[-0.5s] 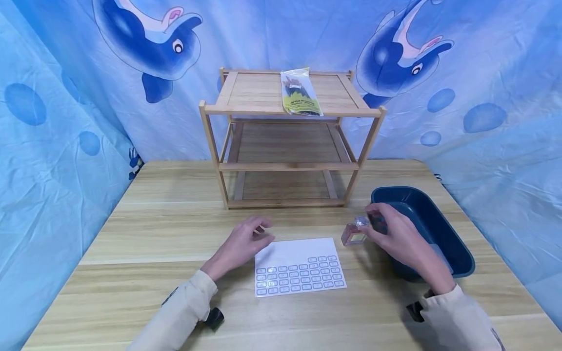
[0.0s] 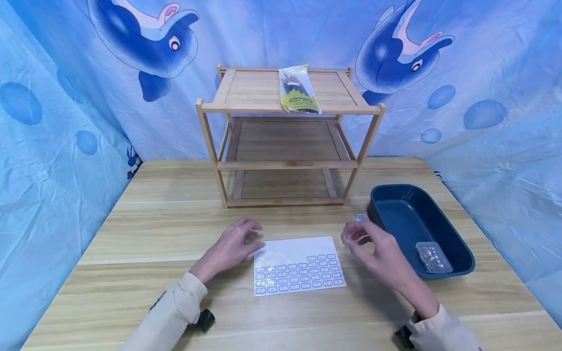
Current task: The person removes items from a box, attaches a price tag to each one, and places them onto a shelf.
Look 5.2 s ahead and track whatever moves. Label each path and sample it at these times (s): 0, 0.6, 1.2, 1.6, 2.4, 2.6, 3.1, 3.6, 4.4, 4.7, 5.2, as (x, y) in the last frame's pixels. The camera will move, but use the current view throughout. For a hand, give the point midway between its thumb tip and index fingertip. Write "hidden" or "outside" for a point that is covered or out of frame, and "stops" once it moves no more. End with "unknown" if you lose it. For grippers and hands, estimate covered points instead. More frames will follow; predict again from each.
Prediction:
left hand: (258, 240) (256, 247) (254, 249) (253, 249) (251, 247) (252, 246) (268, 239) (292, 244) (295, 254) stops
right hand: (342, 239) (330, 248) (323, 249) (321, 248) (322, 249) (321, 248) (320, 245) stops

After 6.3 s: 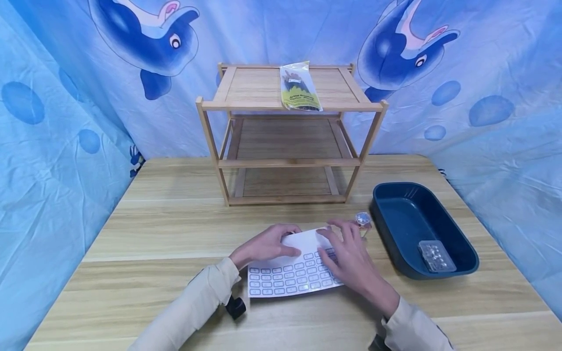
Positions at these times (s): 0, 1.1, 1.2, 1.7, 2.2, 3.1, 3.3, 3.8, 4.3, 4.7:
right hand: (315, 243) (303, 263) (302, 265) (301, 271) (302, 264) stops

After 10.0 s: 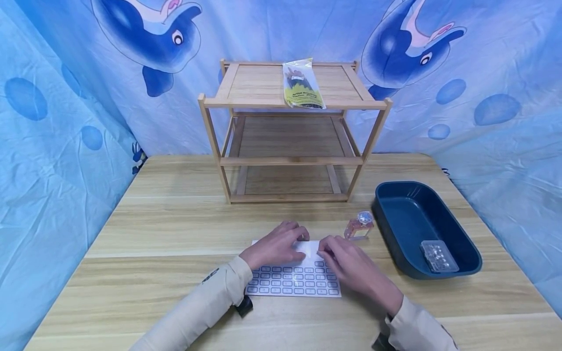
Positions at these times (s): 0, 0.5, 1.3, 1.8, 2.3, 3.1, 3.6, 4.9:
small blue-bordered price sticker: (319, 253) (318, 248) (323, 240) (324, 237) (328, 237) (344, 233) (353, 231) (363, 230)
left hand: (301, 251) (313, 254) (312, 245) (315, 242) (318, 241) (335, 237) (346, 235) (356, 234)
right hand: (316, 255) (317, 252) (324, 244) (328, 243) (331, 242) (348, 240) (360, 236) (368, 233)

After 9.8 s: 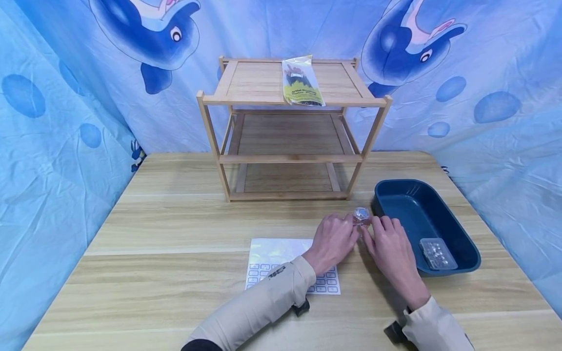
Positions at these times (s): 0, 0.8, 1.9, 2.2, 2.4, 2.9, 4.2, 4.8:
small pink glass perfume bottle: (360, 221) (358, 223) (356, 226) (354, 226) (353, 224) (347, 226) (348, 216) (346, 213)
small blue-bordered price sticker: hidden (357, 225) (356, 227) (355, 225) (354, 222) (346, 224) (347, 215) (345, 212)
left hand: (349, 228) (343, 225) (348, 225) (347, 224) (344, 223) (339, 224) (232, 164) (207, 153)
right hand: (364, 228) (364, 228) (363, 227) (361, 226) (356, 225) (351, 229) (352, 219) (351, 215)

